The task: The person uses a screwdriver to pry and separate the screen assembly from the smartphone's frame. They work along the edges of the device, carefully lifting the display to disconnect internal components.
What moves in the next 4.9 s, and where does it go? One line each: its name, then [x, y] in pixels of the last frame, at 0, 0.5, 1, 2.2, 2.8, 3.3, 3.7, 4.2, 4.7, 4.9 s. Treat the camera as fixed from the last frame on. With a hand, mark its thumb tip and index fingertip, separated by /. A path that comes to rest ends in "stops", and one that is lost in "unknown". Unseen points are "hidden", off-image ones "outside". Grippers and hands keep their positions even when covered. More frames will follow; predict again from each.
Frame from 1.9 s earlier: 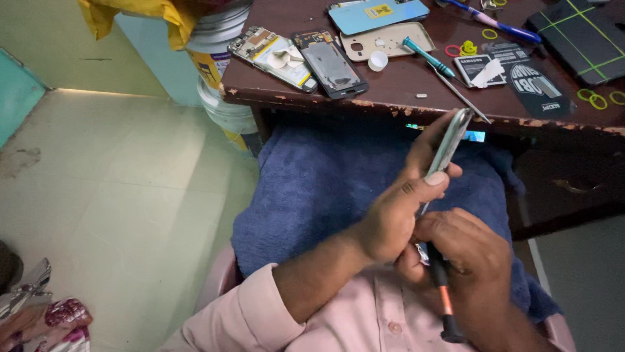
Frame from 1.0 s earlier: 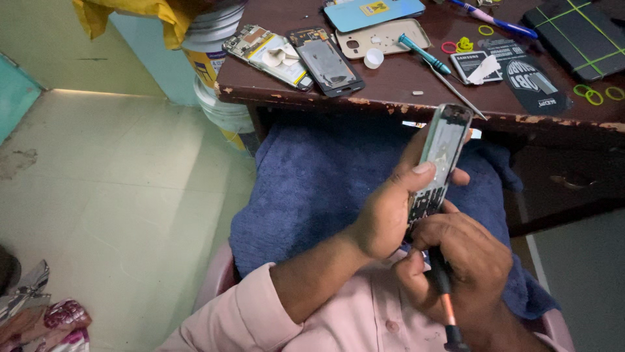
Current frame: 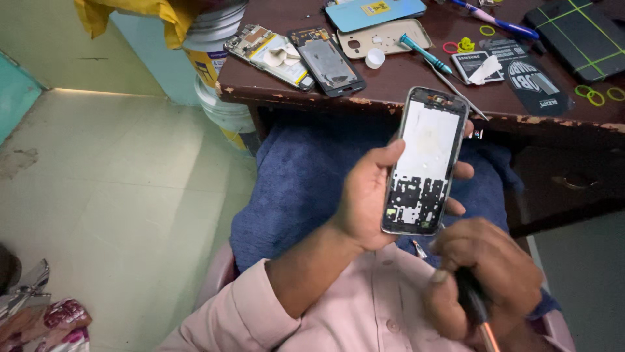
opened smartphone frame with white and black interior: [425, 162] [416, 156] [432, 166] [427, 166] [438, 176] [432, 166] [422, 165] stops
black and copper precision screwdriver: [472, 298] [553, 263] [440, 296] [434, 288] [448, 292] [437, 294] [434, 295] [435, 299] [438, 299] [434, 293]
left hand: [394, 140]/[443, 133] [378, 128]/[435, 122] [399, 140]/[457, 136] [400, 136]/[454, 140] [414, 152]/[465, 149] [403, 138]/[456, 140] [391, 140]/[443, 135] [391, 137]/[446, 134] [391, 142]/[446, 137] [389, 142]/[445, 140]
right hand: [441, 266]/[446, 263] [551, 225]/[517, 214] [403, 277]/[414, 267] [393, 264]/[412, 267] [409, 278]/[408, 263] [394, 269]/[426, 277] [395, 270]/[419, 276] [397, 279]/[427, 276] [400, 279]/[424, 278] [399, 272]/[425, 274]

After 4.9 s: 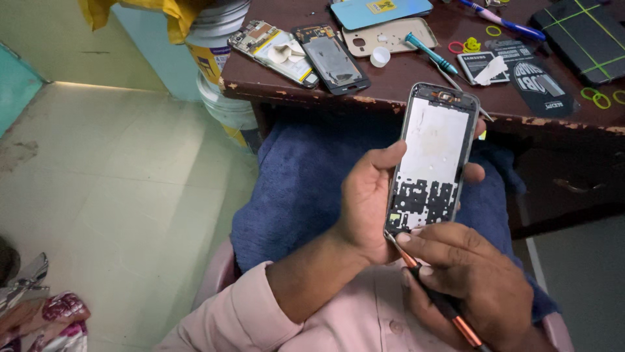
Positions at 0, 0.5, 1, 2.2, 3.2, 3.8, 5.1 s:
opened smartphone frame with white and black interior: [432, 165] [411, 158] [408, 163] [402, 157] stops
left hand: [394, 142]/[450, 140] [351, 140]/[423, 121] [357, 154]/[416, 123] [358, 144]/[424, 112] [359, 145]/[419, 114] [360, 146]/[422, 117] [362, 146]/[423, 120]
right hand: [402, 274]/[428, 276] [393, 271]/[422, 275] [394, 259]/[419, 250] [394, 274]/[414, 283] [400, 269]/[427, 276] [401, 275]/[432, 276] [398, 274]/[426, 271]

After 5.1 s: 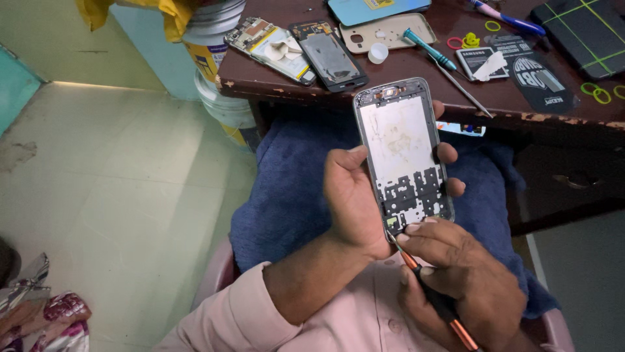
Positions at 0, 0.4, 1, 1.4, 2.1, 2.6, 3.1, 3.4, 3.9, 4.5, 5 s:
opened smartphone frame with white and black interior: [403, 159] [406, 161] [405, 159] [406, 162] [404, 162] [407, 163] [413, 161] [422, 160] [447, 167] [467, 178] [445, 181]
black and copper precision screwdriver: [436, 297] [442, 301] [438, 294] [441, 298] [438, 299] [435, 296] [460, 295] [448, 281] [445, 272] [446, 276] [451, 280]
left hand: [362, 144]/[423, 117] [364, 145]/[429, 120] [362, 143]/[423, 116] [365, 143]/[428, 117] [365, 145]/[430, 121] [364, 145]/[431, 122] [374, 153]/[437, 118] [402, 186]/[423, 99] [436, 211]/[448, 114] [447, 222]/[469, 132] [432, 191]/[463, 121]
right hand: [398, 273]/[426, 271] [401, 269]/[433, 271] [400, 269]/[426, 264] [401, 272]/[432, 269] [398, 277]/[427, 273] [394, 274]/[418, 274] [430, 255]/[433, 249] [409, 240]/[413, 227] [407, 251]/[417, 238] [402, 258]/[427, 250] [419, 260]/[427, 254]

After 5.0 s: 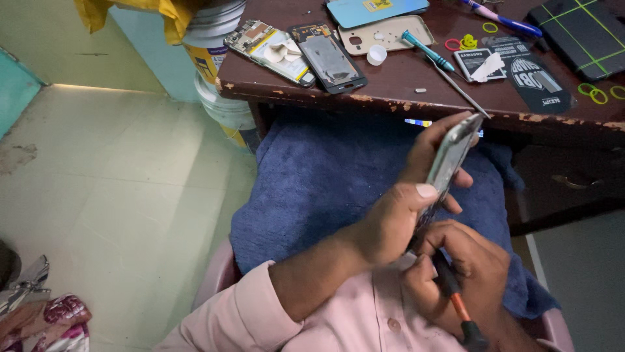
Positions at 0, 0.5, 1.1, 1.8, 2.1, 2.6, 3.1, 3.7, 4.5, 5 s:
opened smartphone frame with white and black interior: [440, 180] [415, 170] [411, 168] [410, 168] [407, 165] [409, 169] stops
black and copper precision screwdriver: [447, 279] [510, 298] [530, 279] [422, 296] [423, 295] [432, 289] [430, 293] [426, 284] [421, 286] [430, 294]
left hand: [427, 191]/[458, 121] [376, 145]/[438, 133] [364, 126]/[434, 127] [345, 120]/[441, 131] [329, 124]/[435, 131] [332, 127]/[440, 129] [334, 128]/[439, 136] [335, 132]/[435, 138] [335, 134]/[432, 135] [340, 134]/[431, 134]
right hand: [416, 259]/[424, 253] [483, 255]/[477, 261] [513, 264]/[533, 223] [391, 280]/[406, 272] [390, 272]/[407, 270] [403, 272]/[420, 261] [395, 272]/[423, 269] [395, 261]/[421, 260] [393, 262]/[420, 260] [399, 272]/[429, 271]

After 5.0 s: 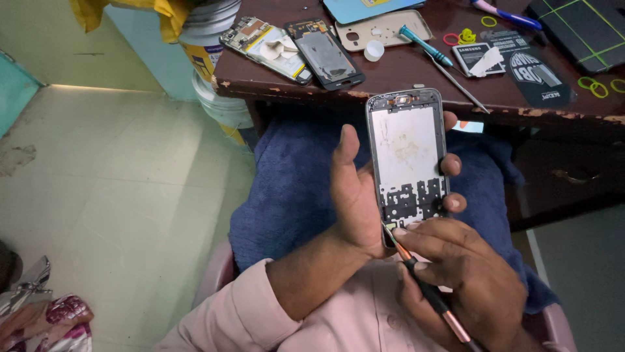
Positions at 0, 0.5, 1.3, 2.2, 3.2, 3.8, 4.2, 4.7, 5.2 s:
opened smartphone frame with white and black interior: [409, 167] [408, 168] [410, 171] [409, 169] [414, 165] [454, 166] [448, 154] [426, 170] [408, 165]
black and copper precision screwdriver: [430, 291] [424, 284] [422, 286] [422, 285] [436, 261] [439, 253] [442, 254] [445, 259] [489, 276]
left hand: [337, 130]/[431, 128] [333, 127]/[430, 128] [337, 128]/[432, 132] [332, 126]/[432, 134] [380, 142]/[421, 111] [457, 191]/[459, 122] [439, 167]/[451, 114] [412, 146]/[442, 112] [365, 117]/[428, 122]
right hand: [398, 270]/[428, 268] [392, 260]/[422, 263] [392, 258]/[421, 263] [390, 258]/[419, 262] [397, 244]/[411, 212] [412, 232]/[410, 223] [418, 236]/[417, 236] [419, 237]/[420, 236] [461, 240]/[456, 251]

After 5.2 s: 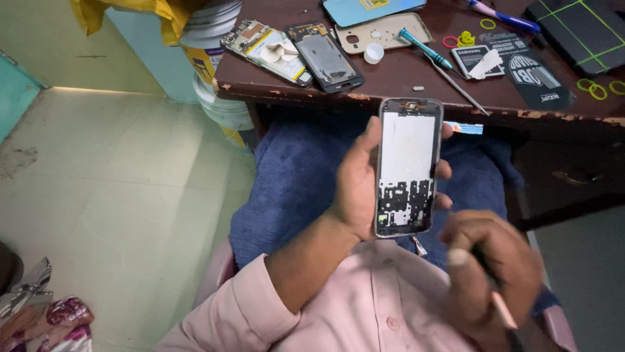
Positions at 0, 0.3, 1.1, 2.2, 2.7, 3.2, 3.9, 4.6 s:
opened smartphone frame with white and black interior: [408, 168] [407, 168] [418, 179] [405, 182] stops
black and copper precision screwdriver: [488, 278] [588, 287] [532, 238] [423, 283] stops
left hand: [366, 121]/[428, 126] [363, 116]/[428, 125] [384, 129]/[434, 117] [336, 116]/[403, 122] [333, 124]/[401, 126] stops
right hand: [461, 242]/[456, 253] [575, 249]/[547, 247] [503, 207]/[537, 197] [396, 267]/[415, 263] [398, 261]/[419, 266] [398, 273]/[415, 264] [397, 264]/[415, 263] [401, 264]/[427, 263]

